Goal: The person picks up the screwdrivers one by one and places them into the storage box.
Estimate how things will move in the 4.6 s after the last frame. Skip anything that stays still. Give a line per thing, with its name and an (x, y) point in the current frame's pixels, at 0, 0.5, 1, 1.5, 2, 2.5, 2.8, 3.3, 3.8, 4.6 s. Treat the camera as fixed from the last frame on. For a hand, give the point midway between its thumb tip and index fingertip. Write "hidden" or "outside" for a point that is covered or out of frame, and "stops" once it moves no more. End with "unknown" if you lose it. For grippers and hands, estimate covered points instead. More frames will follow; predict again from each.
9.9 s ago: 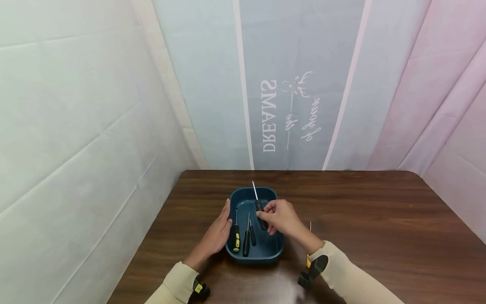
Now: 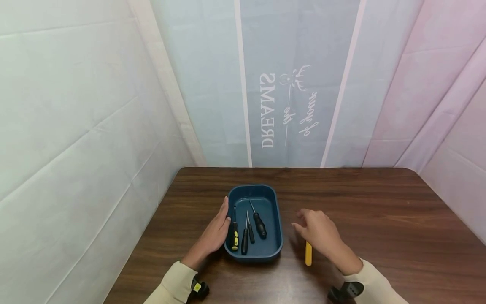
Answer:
right hand: (299, 223) (301, 226) (304, 230) (307, 233) (309, 239) (310, 242) (310, 243) (310, 245) (311, 244) (313, 242)

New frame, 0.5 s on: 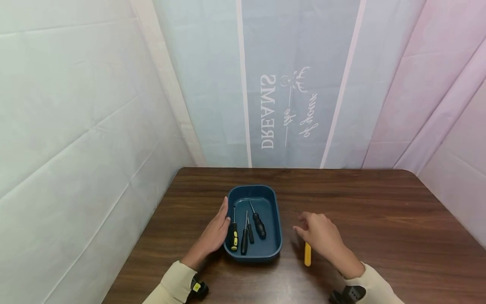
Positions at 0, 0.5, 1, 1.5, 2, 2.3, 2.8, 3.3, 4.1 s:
right hand: (301, 227) (304, 230) (306, 234) (308, 240) (309, 243) (310, 244) (309, 246) (310, 244) (312, 243)

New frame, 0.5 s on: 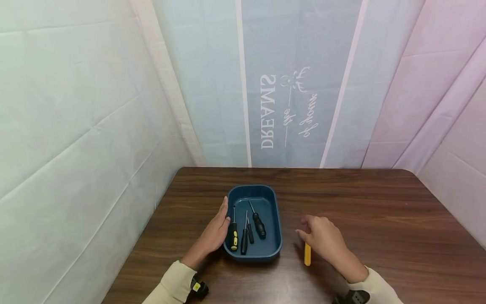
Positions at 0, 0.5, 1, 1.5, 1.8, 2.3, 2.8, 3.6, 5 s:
small yellow-handled screwdriver: (308, 247) (308, 247) (308, 247) (308, 247) (308, 244) (307, 242) (307, 241) (308, 241) (306, 230)
right hand: (304, 230) (306, 234) (308, 240) (309, 243) (309, 244) (309, 246) (310, 244) (312, 242) (309, 228)

